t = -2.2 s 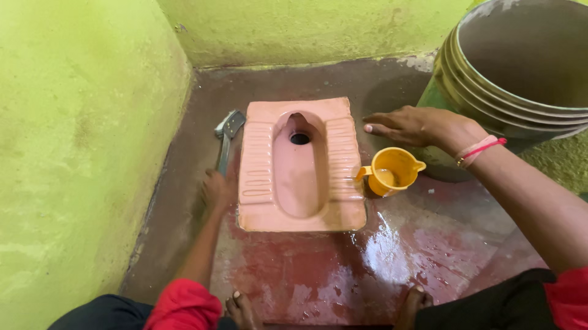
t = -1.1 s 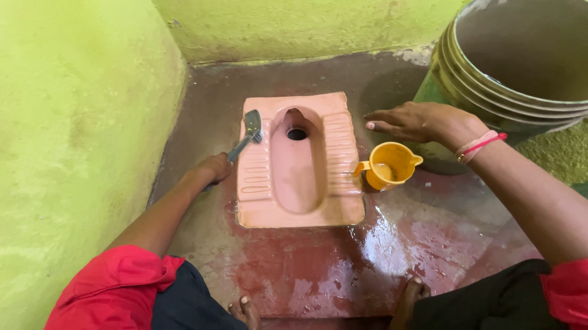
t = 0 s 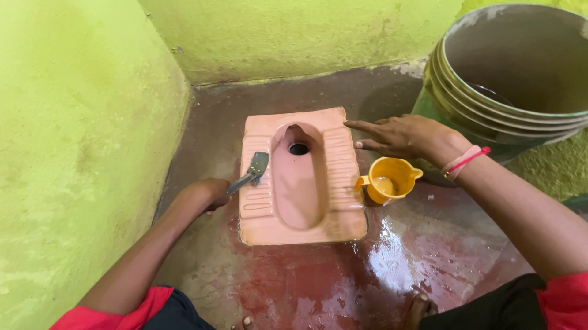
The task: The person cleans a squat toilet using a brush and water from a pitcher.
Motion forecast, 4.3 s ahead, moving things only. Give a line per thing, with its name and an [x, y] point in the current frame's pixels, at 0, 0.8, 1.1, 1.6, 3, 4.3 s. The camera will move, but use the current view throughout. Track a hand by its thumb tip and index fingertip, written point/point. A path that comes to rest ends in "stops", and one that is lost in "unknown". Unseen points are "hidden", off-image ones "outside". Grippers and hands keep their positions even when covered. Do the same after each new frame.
grey-green toilet brush: [243, 181] [251, 147] [245, 164] [250, 187] [248, 189] [246, 182]
left hand: [220, 198]/[221, 200] [244, 170]/[236, 159] [235, 187]/[231, 180] [235, 204]/[234, 195] [227, 203]/[231, 206] [229, 196]/[229, 198]
right hand: [355, 148]/[343, 121] [346, 140]/[335, 121] [350, 142]/[336, 119] [355, 143]/[342, 119] [352, 158]/[342, 137] [366, 168]/[358, 150]

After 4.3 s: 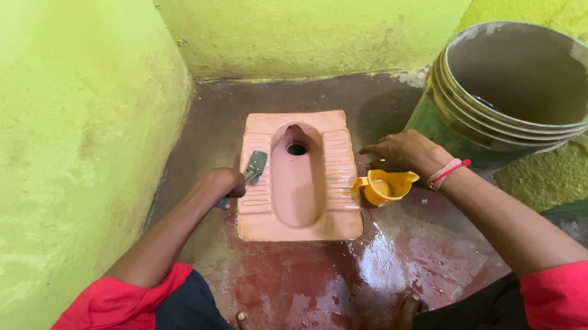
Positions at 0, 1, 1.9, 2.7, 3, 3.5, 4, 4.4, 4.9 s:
grey-green toilet brush: [248, 178] [254, 173] [247, 168] [252, 165] [249, 179] [251, 152] [257, 139] [294, 133] [320, 132]
left hand: [231, 191]/[231, 194] [231, 176]/[233, 174] [234, 183]/[240, 163] [247, 178]/[243, 169] [256, 195]/[254, 185] [248, 173]/[241, 158] [265, 163]/[262, 148] [302, 152]/[297, 138] [313, 160]/[317, 139]
right hand: [371, 169]/[362, 152] [378, 161]/[372, 129] [388, 141]/[384, 114] [389, 157]/[383, 138] [387, 155]/[382, 136] [377, 156]/[370, 138] [376, 162]/[370, 140] [383, 158]/[376, 137] [376, 152]/[376, 139]

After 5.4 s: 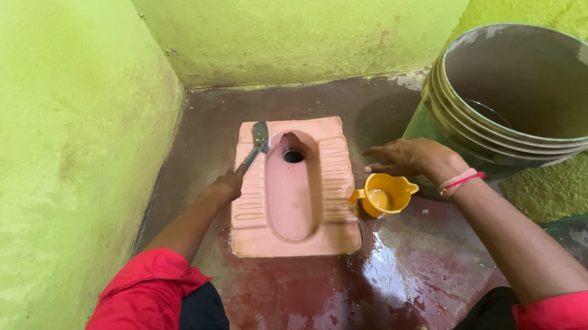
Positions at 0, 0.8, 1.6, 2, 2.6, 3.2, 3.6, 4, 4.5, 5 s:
grey-green toilet brush: [251, 157] [241, 149] [310, 146] [272, 147] [233, 157] [254, 143] [270, 139] [292, 139] [313, 141] [223, 146]
left hand: [233, 188]/[241, 164] [243, 167]/[242, 155] [293, 166]/[296, 155] [257, 161]/[256, 151] [221, 176]/[217, 169] [246, 158]/[244, 157] [269, 156]/[268, 158] [293, 158]/[290, 158] [301, 155]/[299, 154] [215, 163]/[209, 159]
right hand: [368, 170]/[365, 153] [376, 170]/[375, 154] [377, 161]/[376, 144] [380, 160]/[375, 136] [396, 159]/[389, 141] [404, 162]/[397, 141] [410, 166]/[404, 145] [410, 171]/[402, 144] [397, 165]/[392, 142] [390, 166]/[386, 142]

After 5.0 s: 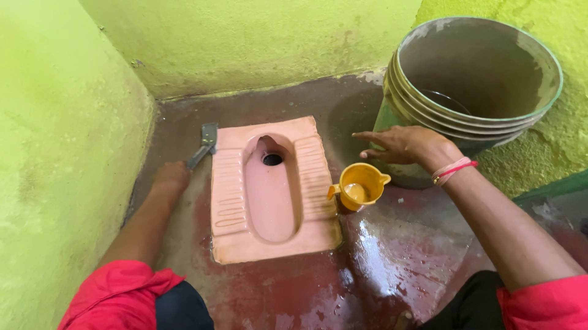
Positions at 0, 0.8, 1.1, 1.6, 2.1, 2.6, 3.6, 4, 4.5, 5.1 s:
grey-green toilet brush: [200, 154] [324, 148] [269, 145] [227, 148] [283, 148] [221, 150] [254, 148] [231, 147] [259, 141] [295, 138]
left hand: [194, 171]/[188, 168] [308, 162]/[306, 157] [257, 159]/[256, 156] [215, 164]/[216, 162] [269, 162]/[269, 160] [212, 167]/[212, 165] [240, 163]/[240, 162] [222, 163]/[223, 161] [273, 160]/[268, 156] [289, 157]/[288, 160]
right hand: [361, 158]/[355, 135] [343, 155]/[338, 134] [352, 155]/[348, 132] [342, 152]/[337, 129] [325, 155]/[320, 133] [334, 157]/[329, 133] [334, 157]/[330, 135] [341, 158]/[338, 134] [356, 161]/[352, 139] [342, 162]/[340, 143]

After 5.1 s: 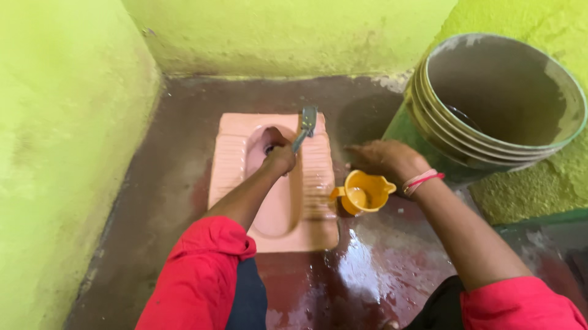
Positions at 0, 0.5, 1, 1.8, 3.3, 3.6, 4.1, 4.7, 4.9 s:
grey-green toilet brush: [300, 138] [284, 137] [299, 153] [244, 190] [255, 166] [245, 198] [248, 160] [255, 157] [257, 153]
left hand: [291, 156]/[290, 159] [291, 169]/[287, 166] [283, 159]/[274, 164] [199, 176]/[195, 170] [189, 181]/[190, 179] [174, 188]/[175, 185] [176, 188]/[180, 173] [173, 181]/[183, 148] [182, 167]/[184, 135]
right hand: [349, 169]/[348, 149] [289, 138]/[291, 158] [298, 160]/[296, 161] [260, 217]/[260, 200] [266, 191]/[267, 180] [274, 227]/[265, 200] [259, 184]/[260, 171] [263, 183]/[267, 178] [263, 176]/[265, 164]

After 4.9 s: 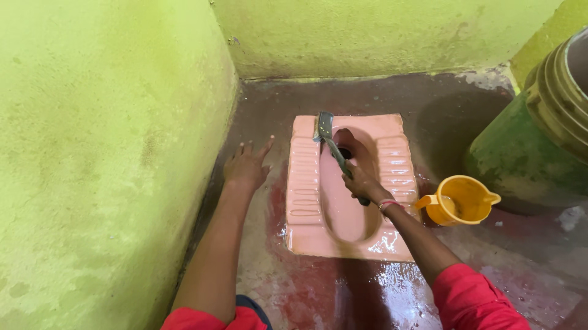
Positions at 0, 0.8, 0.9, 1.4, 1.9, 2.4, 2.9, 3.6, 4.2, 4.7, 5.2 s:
grey-green toilet brush: [335, 151] [327, 146] [323, 147] [336, 194] [335, 155] [330, 218] [311, 195] [338, 215] [346, 217] [343, 222] [356, 212]
left hand: [269, 166]/[270, 135] [275, 153]/[270, 134] [276, 153]/[271, 135] [279, 158]/[276, 135] [274, 169]/[272, 141] [276, 172]/[272, 144] [262, 173]/[267, 157] [257, 182]/[268, 163] [260, 185]/[270, 170] stops
right hand: [342, 175]/[343, 163] [333, 170]/[335, 162] [331, 171]/[333, 158] [357, 233]/[355, 211] [345, 177]/[339, 153] [357, 259]/[349, 226] [337, 223]/[327, 201] [389, 244]/[365, 220] [416, 244]/[394, 220] [403, 233]/[377, 219] [423, 215]/[399, 203]

